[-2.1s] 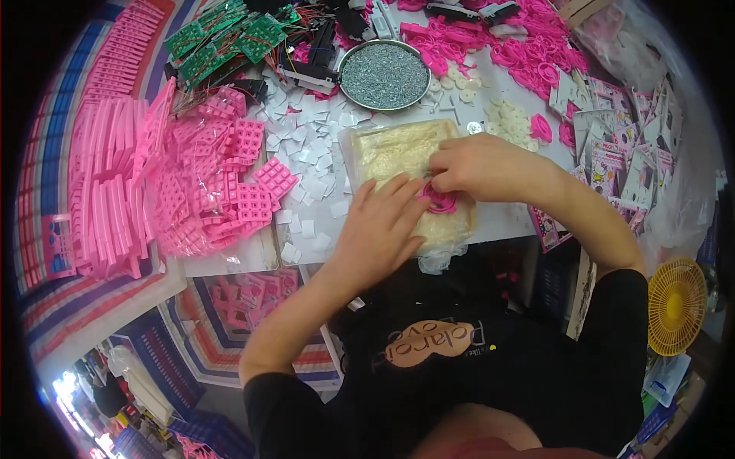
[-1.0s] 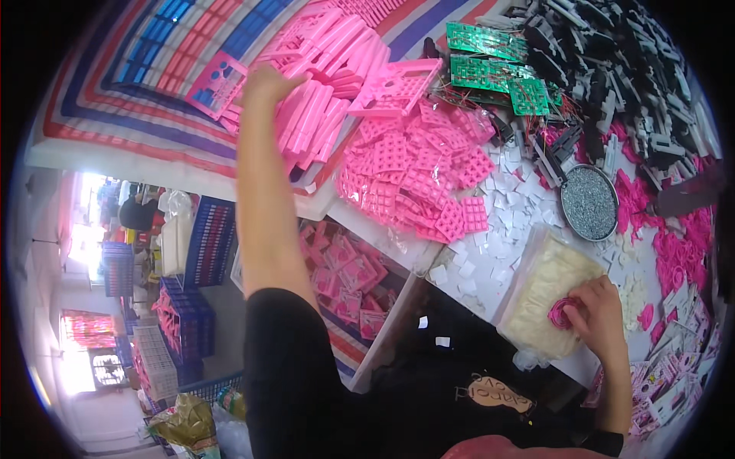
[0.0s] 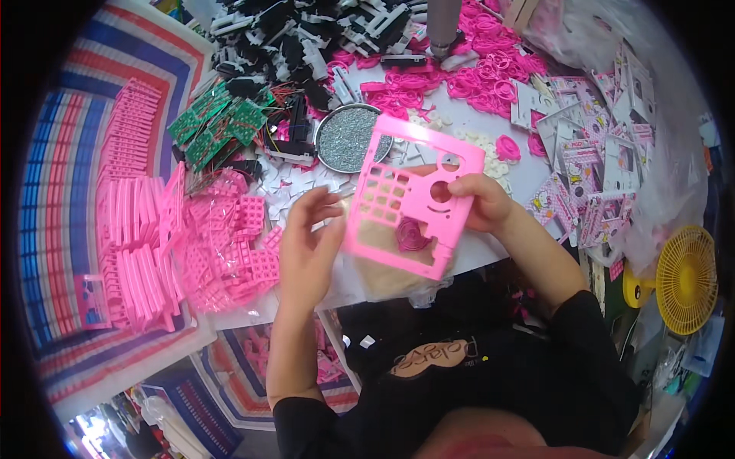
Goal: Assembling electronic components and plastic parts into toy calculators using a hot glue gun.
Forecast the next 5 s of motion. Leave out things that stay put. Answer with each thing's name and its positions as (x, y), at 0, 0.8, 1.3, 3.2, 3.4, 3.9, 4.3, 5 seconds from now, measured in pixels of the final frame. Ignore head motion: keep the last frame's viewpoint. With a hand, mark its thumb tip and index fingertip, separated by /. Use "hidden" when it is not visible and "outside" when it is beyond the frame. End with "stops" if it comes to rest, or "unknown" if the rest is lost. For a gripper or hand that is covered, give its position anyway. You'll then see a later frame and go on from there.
pink plastic front panel: (413, 197) (342, 225) (385, 208) (374, 201) (374, 206) (355, 220) (339, 213) (330, 212)
Hello Kitty printed faceplate: (554, 207) (544, 222) (563, 154) (365, 225) (363, 229) (357, 240) (342, 229) (326, 227)
left hand: (335, 221)/(327, 190) (305, 239)/(286, 206) (352, 232)/(322, 197) (369, 238)/(299, 205) (366, 241)/(301, 208) (295, 231)/(298, 213) (254, 228)/(283, 213) (246, 225)/(278, 211)
right hand: (450, 186)/(403, 174) (560, 213)/(545, 183) (546, 205)/(552, 186) (419, 208)/(392, 182) (414, 217)/(393, 185) (389, 252)/(370, 188) (409, 260)/(390, 221) (398, 268)/(380, 231)

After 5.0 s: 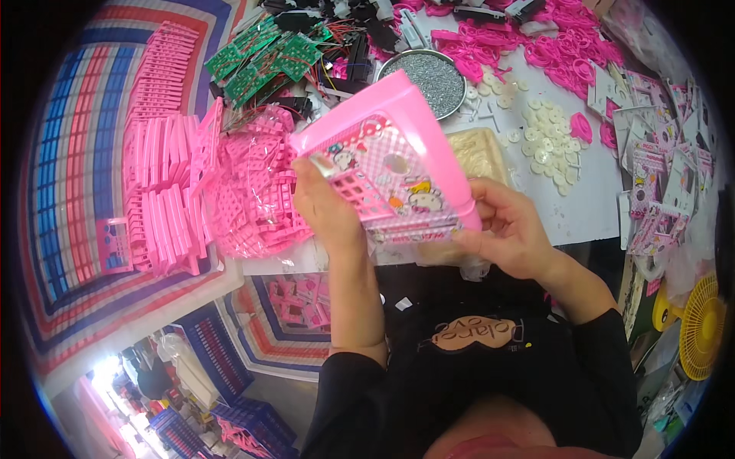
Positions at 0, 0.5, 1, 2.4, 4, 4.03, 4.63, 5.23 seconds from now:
pink plastic front panel: (388, 163) (404, 133) (456, 193) stops
Hello Kitty printed faceplate: (385, 180) (404, 147) hidden hidden hidden hidden hidden hidden
gray electric screwdriver: (537, 19) (537, 19) (537, 19) (537, 19) (541, 26) (543, 30) (550, 50) (622, 197)
left hand: (287, 169)/(326, 155) (326, 177)/(366, 164) (400, 212)/(417, 199) (462, 181)/(467, 177) (430, 85)/(420, 88) (430, 85)/(422, 88) (432, 76)/(419, 76) (476, 222)/(470, 212)
right hand: (458, 237)/(442, 192) (483, 206)/(469, 161) (501, 205)/(491, 170) (467, 169)/(467, 165) (551, 14)/outside (545, 8)/outside (484, 92)/(453, 34) (512, 228)/(504, 160)

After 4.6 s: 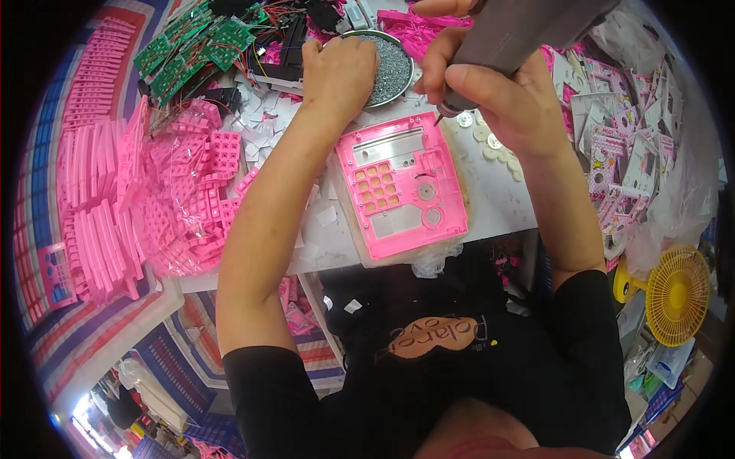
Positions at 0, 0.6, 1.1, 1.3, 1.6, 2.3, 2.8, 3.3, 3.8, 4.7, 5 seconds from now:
gray electric screwdriver: (523, 32) (602, 188) (579, 187) (565, 178) (526, 182) (539, 0) (569, 4) (602, 12) (636, 25) stops
pink keypad button grid: (247, 186) (247, 186) (247, 186) (247, 186) (247, 186) (249, 190) (365, 250) (479, 259) (611, 310) (613, 299) (613, 299)
pink keypad button grid: (224, 151) (224, 151) (224, 151) (224, 151) (224, 151) (224, 151) (224, 151) (236, 152) (248, 153) (384, 226) (391, 202)
left hand: (379, 57)/(364, 58) (430, 214)/(423, 205) (425, 205)/(420, 199) (435, 206)/(423, 187) (428, 212)/(419, 191) (263, 192)/(256, 174) (345, 229)/(337, 217) (234, 137)/(228, 146) (229, 169)/(225, 147) (365, 226)/(382, 218) (345, 223)/(344, 214)
right hand: (451, 69)/(417, 4) (490, 231)/(480, 149) (456, 220)/(455, 165) (447, 201)/(447, 153) (419, 200)/(423, 186) (489, 71)/outside (395, 251)/(385, 248) (470, 254)/(470, 243) (612, 313)/(610, 306) (410, 247)/(395, 232) (396, 197)/(395, 187)

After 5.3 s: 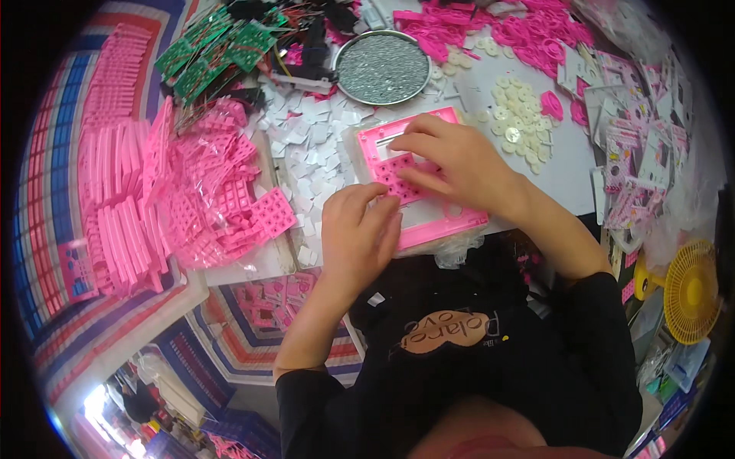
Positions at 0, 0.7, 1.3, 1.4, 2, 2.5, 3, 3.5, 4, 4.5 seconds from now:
pink keypad button grid: (626, 289) (632, 283) (616, 276) (584, 275) hidden hidden hidden hidden hidden hidden
circuit board with wires: hidden hidden hidden hidden hidden (245, 41) (224, 34) (239, 58) (301, 177) (321, 199)
left hand: (389, 216)/(389, 203) (386, 212)/(392, 202) (354, 223)/(358, 214) (359, 210)/(364, 201) (408, 202)/(412, 170) (252, 38)/(242, 46) (212, 26)/(213, 33) (228, 93)/(223, 92) (336, 198)/(305, 165) (330, 224)/(333, 175)
right hand: (406, 170)/(405, 153) (624, 286)/(635, 274) (612, 279)/(613, 270) (580, 280)/(582, 268) (554, 123)/(553, 94) (515, 9)/outside (533, 73)/(534, 23) (347, 48)/(324, 59) (329, 158)/(299, 147) (363, 165)/(357, 179)

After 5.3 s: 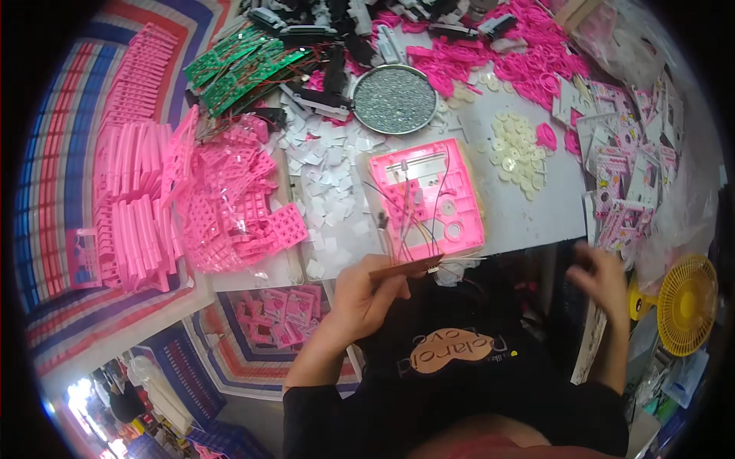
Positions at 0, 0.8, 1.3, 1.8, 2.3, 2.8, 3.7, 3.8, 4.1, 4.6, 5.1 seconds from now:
gray electric screwdriver: (509, 31) (509, 31) (509, 31) (509, 31) (509, 31) (509, 31) (509, 31) (509, 31) (310, 100) (548, 138) (535, 127)
circuit board with wires: (405, 267) (420, 208) (411, 200) (407, 200) (406, 204) (405, 202) (410, 203) (410, 203) (416, 202) (412, 201) (409, 199)
left hand: (397, 275)/(412, 263) (422, 304)/(413, 257) (404, 254)/(403, 224) (414, 259)/(411, 227) (390, 108)/(386, 102) (387, 79)/(375, 81) (415, 215)/(414, 210) stops
right hand: (574, 271)/(579, 247) (421, 197)/(405, 183) (411, 190)/(395, 170) (429, 245)/(412, 208) (427, 250)/(411, 212) (425, 248)/(411, 212) (430, 56)/outside (413, 85)/outside (312, 147)/(257, 92) (416, 184)/(419, 156) (420, 160)/(427, 139)

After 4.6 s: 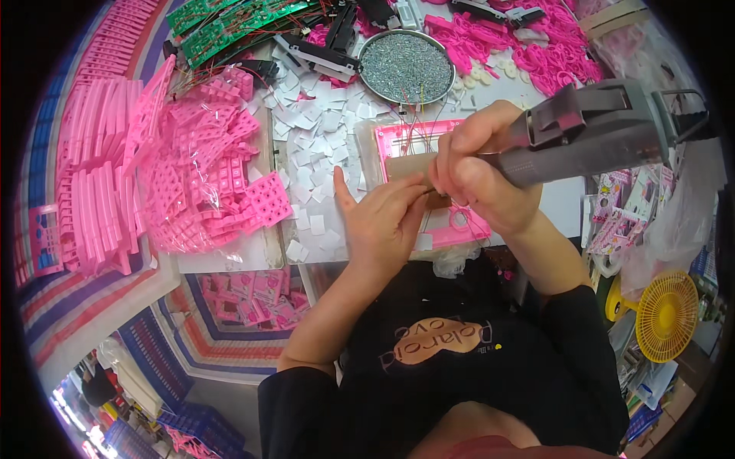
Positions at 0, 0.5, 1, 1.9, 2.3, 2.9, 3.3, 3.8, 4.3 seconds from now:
gray electric screwdriver: (574, 138) (558, 123) (548, 115) (611, 142) (559, 164) (574, 168) (547, 173) (550, 175) (577, 181)
left hand: (420, 200)/(419, 194) (419, 196)/(417, 196) (434, 201)/(418, 200) (435, 126)/(428, 110) (388, 66)/(383, 63) (400, 249)/(398, 245) (404, 246)/(399, 237) (409, 233)/(407, 224) (409, 219)/(401, 209)
right hand: (454, 167)/(459, 134) (451, 138)/(460, 115) (450, 145)/(456, 118) (551, 156)/(532, 112) (458, 200)/(459, 162) (460, 199)/(468, 161) (423, 212)/(434, 177) (421, 222)/(433, 189) (442, 221)/(449, 176)

